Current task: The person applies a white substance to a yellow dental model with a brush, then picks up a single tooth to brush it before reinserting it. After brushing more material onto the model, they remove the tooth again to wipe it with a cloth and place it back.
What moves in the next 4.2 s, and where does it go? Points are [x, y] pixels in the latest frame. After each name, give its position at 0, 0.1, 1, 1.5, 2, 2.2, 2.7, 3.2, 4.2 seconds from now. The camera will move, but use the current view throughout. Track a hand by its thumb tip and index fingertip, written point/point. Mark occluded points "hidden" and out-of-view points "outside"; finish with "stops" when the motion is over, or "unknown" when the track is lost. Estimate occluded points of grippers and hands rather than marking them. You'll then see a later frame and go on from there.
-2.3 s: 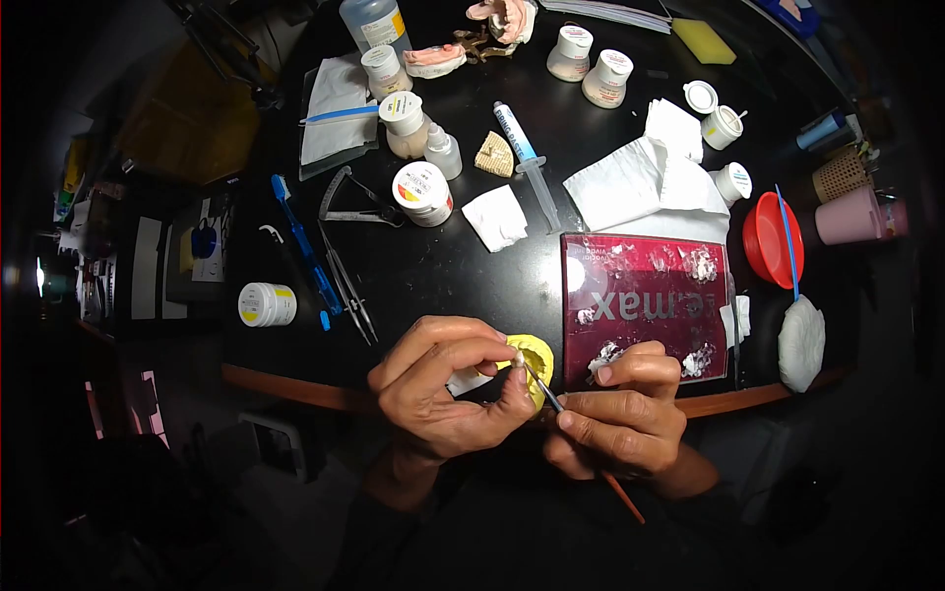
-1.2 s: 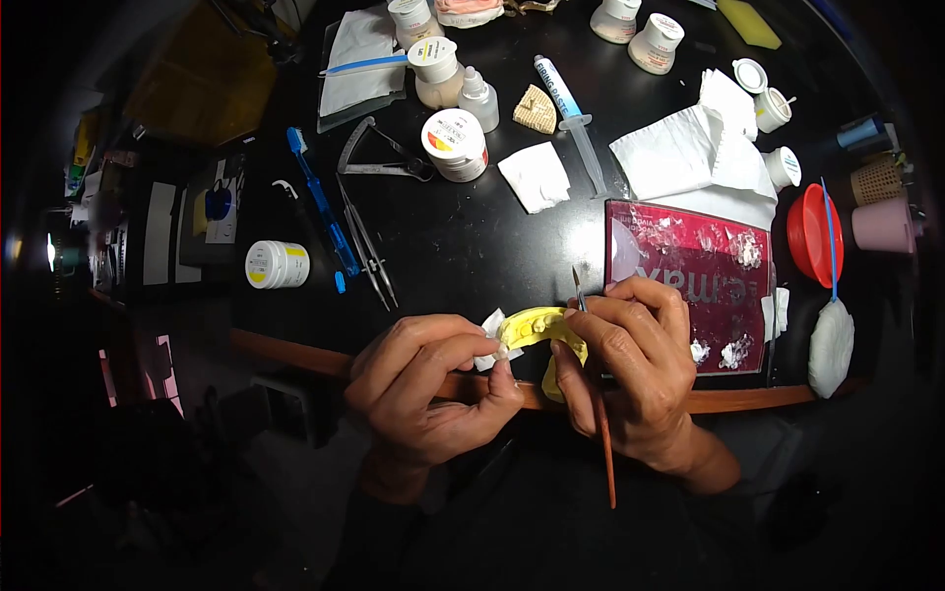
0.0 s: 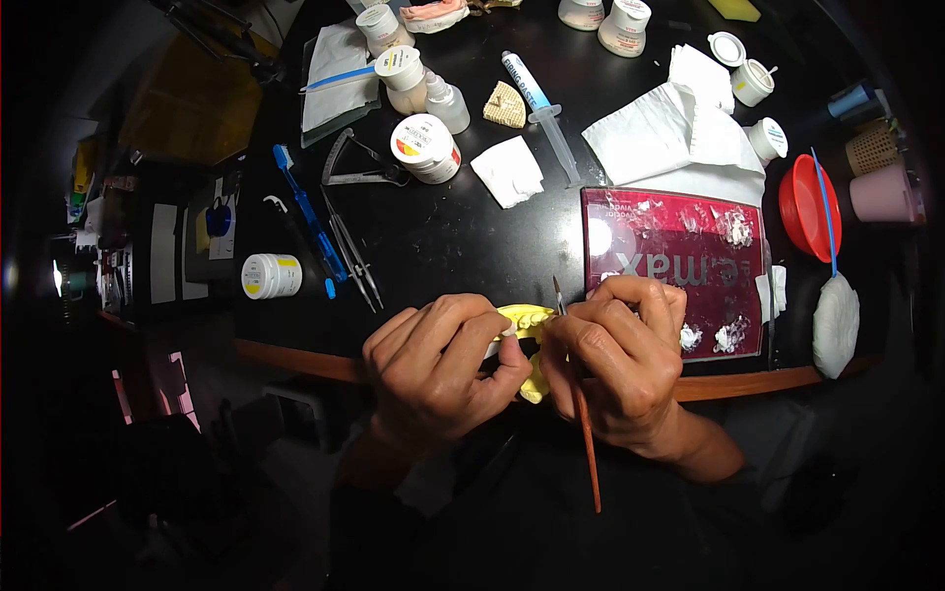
yellow dental model: [529, 325] [528, 325] [527, 325] [526, 325] [525, 325] [522, 330] [539, 360] [549, 367] [551, 359]
brush with a red-brown handle: [580, 399] [580, 399] [580, 398] [580, 397] [580, 398] [589, 404] [610, 426] [611, 423] [614, 418]
small ceramic tooth: [508, 329] [507, 330] [511, 326] [511, 327] [511, 326] [510, 336] [528, 383] [531, 385] [524, 377]
left hand: [500, 336]/[495, 326] [500, 334]/[496, 325] [501, 334]/[496, 326] [499, 337]/[495, 325] [502, 340]/[504, 301] [500, 353]/[490, 294] [529, 386]/[528, 320] [527, 382]/[534, 327] [529, 378]/[541, 325]

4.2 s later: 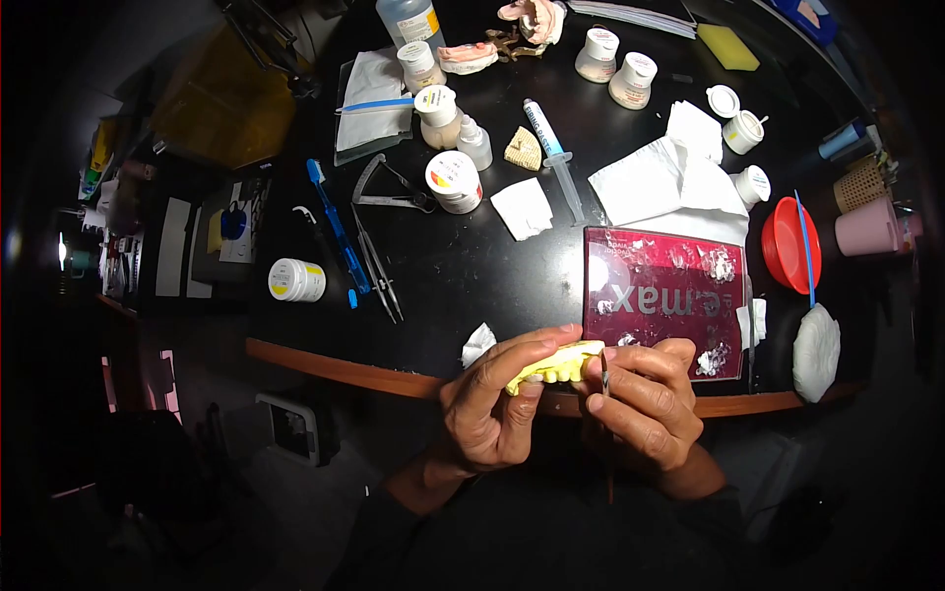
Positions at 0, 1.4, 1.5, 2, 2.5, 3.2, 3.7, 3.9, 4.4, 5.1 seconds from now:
yellow dental model: [557, 363] [550, 336] [551, 337] [549, 337] [552, 340] [559, 357] stops
brush with a red-brown handle: [607, 418] [594, 440] [595, 441] [596, 441] [606, 434] [639, 446] [618, 451] stops
small ceramic tooth: [533, 380] [533, 345] [534, 346] [533, 346] [539, 357] [541, 379] stops
left hand: [537, 381]/[549, 337] [524, 352]/[533, 313] [524, 352]/[532, 314] [526, 353]/[531, 311] [529, 358]/[532, 313] [541, 374]/[542, 329] [544, 378]/[545, 336] unknown
right hand: [571, 405]/[586, 398] [562, 408]/[564, 405] [560, 406]/[562, 402] [562, 405]/[565, 403] [572, 407]/[577, 402] [606, 428]/[614, 421] [577, 437]/[588, 429] stops

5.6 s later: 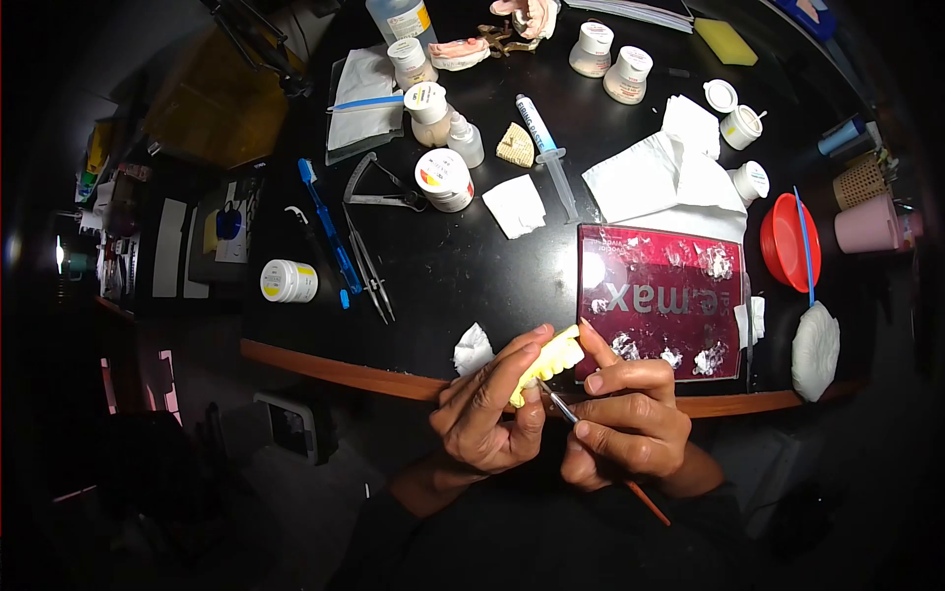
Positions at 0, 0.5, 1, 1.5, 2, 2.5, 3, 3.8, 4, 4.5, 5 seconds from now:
yellow dental model: [552, 359] [556, 361] [556, 358] [556, 359] [556, 358] [555, 357] [556, 357] [535, 356] stops
small ceramic tooth: [533, 384] [536, 385] [537, 383] [537, 383] [538, 381] [535, 379] [535, 379] [521, 366] stops
left hand: [535, 383]/[527, 333] [535, 381]/[538, 333] [537, 378]/[540, 333] [535, 376]/[547, 336] [536, 375]/[545, 331] [534, 374]/[544, 332] [536, 374]/[543, 330] [523, 371]/[510, 332] stops
right hand: [570, 426]/[576, 430] [570, 434]/[581, 431] [570, 429]/[578, 427] [570, 427]/[578, 428] [573, 428]/[580, 429] [571, 426]/[577, 427] [565, 429]/[575, 427] [572, 422]/[579, 424] [563, 419]/[572, 419] [547, 425]/[563, 416] [548, 425]/[563, 416]

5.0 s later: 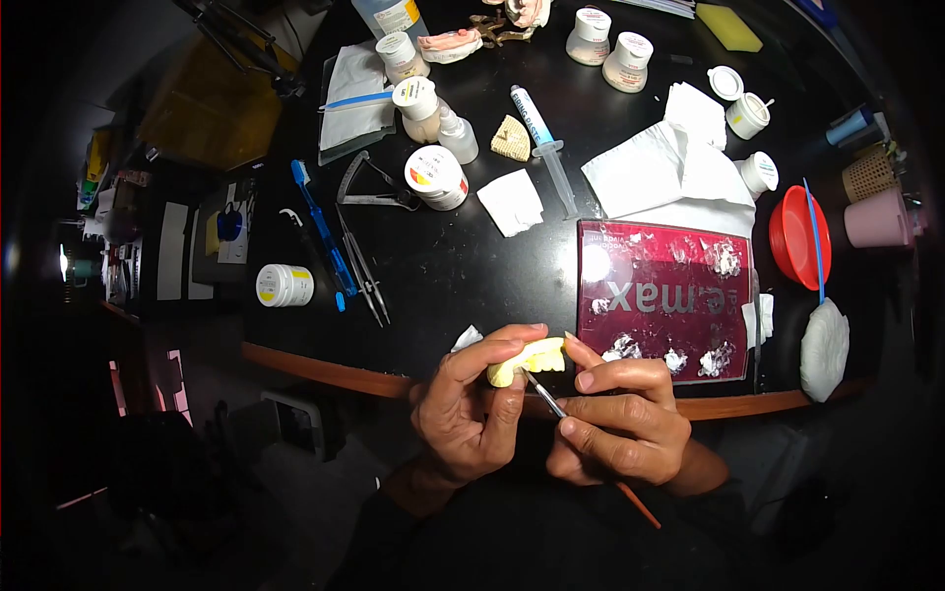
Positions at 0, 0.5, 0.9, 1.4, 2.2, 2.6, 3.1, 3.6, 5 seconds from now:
yellow dental model: [530, 358] [532, 360] [529, 359] [526, 359] [527, 360] [523, 365] [521, 393] [513, 407] [513, 420]
brush with a red-brown handle: [592, 449] [594, 449] [606, 443] [605, 438] [613, 436] [610, 430] [638, 423] [632, 435] [642, 421]
small ceramic tooth: [520, 371] [521, 373] [521, 368] [520, 365] [520, 360] [518, 363] [514, 379] [507, 390] [519, 404]
left hand: [512, 373]/[510, 340] [514, 375]/[511, 344] [515, 370]/[516, 334] [518, 362]/[519, 326] [515, 361]/[521, 324] [517, 362]/[511, 327] [507, 382]/[515, 350] [497, 393]/[515, 362] [512, 404]/[527, 376]
right hand: [543, 432]/[558, 424] [551, 429]/[563, 428] [566, 418]/[575, 420] [565, 408]/[572, 411] [574, 408]/[579, 410] [568, 403]/[576, 402] [589, 404]/[593, 401] [580, 414]/[587, 416] [593, 408]/[594, 412]

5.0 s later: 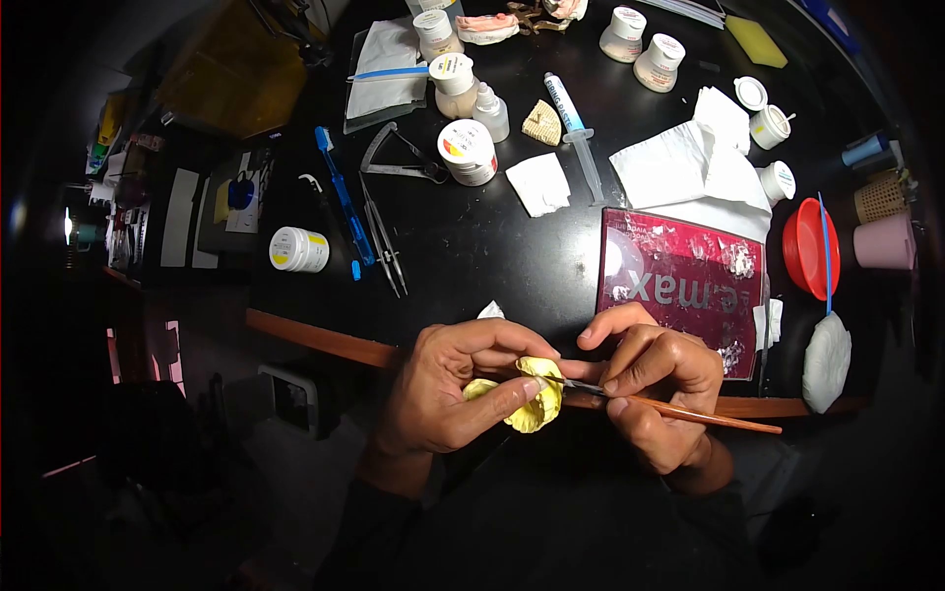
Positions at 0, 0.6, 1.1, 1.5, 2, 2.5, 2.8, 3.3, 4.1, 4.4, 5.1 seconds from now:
yellow dental model: [532, 399] [538, 381] [554, 356] [559, 359] [554, 341] [506, 325] [506, 326] [510, 325] stops
brush with a red-brown handle: [661, 406] [655, 424] [629, 410] [630, 413] [623, 434] [684, 399] [675, 392] [670, 389] [581, 435] [573, 431] [569, 432]
small ceramic tooth: [539, 383] [523, 367] [532, 363] [539, 367] [532, 359] [482, 345] [481, 347] [486, 345] [497, 348] stops
left hand: [532, 382]/[549, 354] [512, 364]/[525, 329] [527, 371]/[518, 329] [544, 363]/[553, 331] [529, 359]/[527, 318] [482, 352]/[466, 303] [481, 356]/[464, 304] [488, 355]/[472, 306] [496, 350]/[484, 313] stops
right hand: [614, 391]/[616, 394] [611, 406]/[621, 399] [569, 394]/[604, 372] [576, 409]/[602, 387] [583, 413]/[599, 405] [654, 348]/[665, 354] [645, 347]/[657, 349] [640, 349]/[651, 345] [539, 414]/[556, 406] [523, 409]/[546, 404] [522, 403]/[546, 403]

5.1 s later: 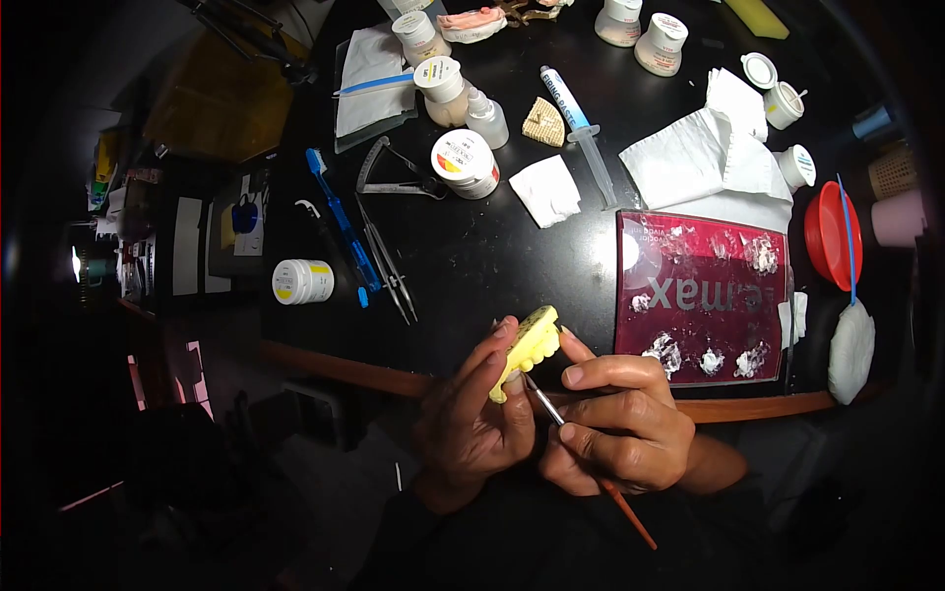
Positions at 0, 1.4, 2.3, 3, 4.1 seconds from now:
brush with a red-brown handle: [589, 461] [586, 457] [583, 456] [584, 458] [877, 277]
left hand: [515, 374]/[499, 340] [514, 371]/[493, 334] [514, 370]/[497, 332] [514, 374]/[498, 332] [496, 371]/[482, 328]
right hand: [540, 432]/[564, 434] [532, 436]/[560, 425] [531, 437]/[554, 430] [532, 442]/[556, 432] [852, 255]/[854, 250]

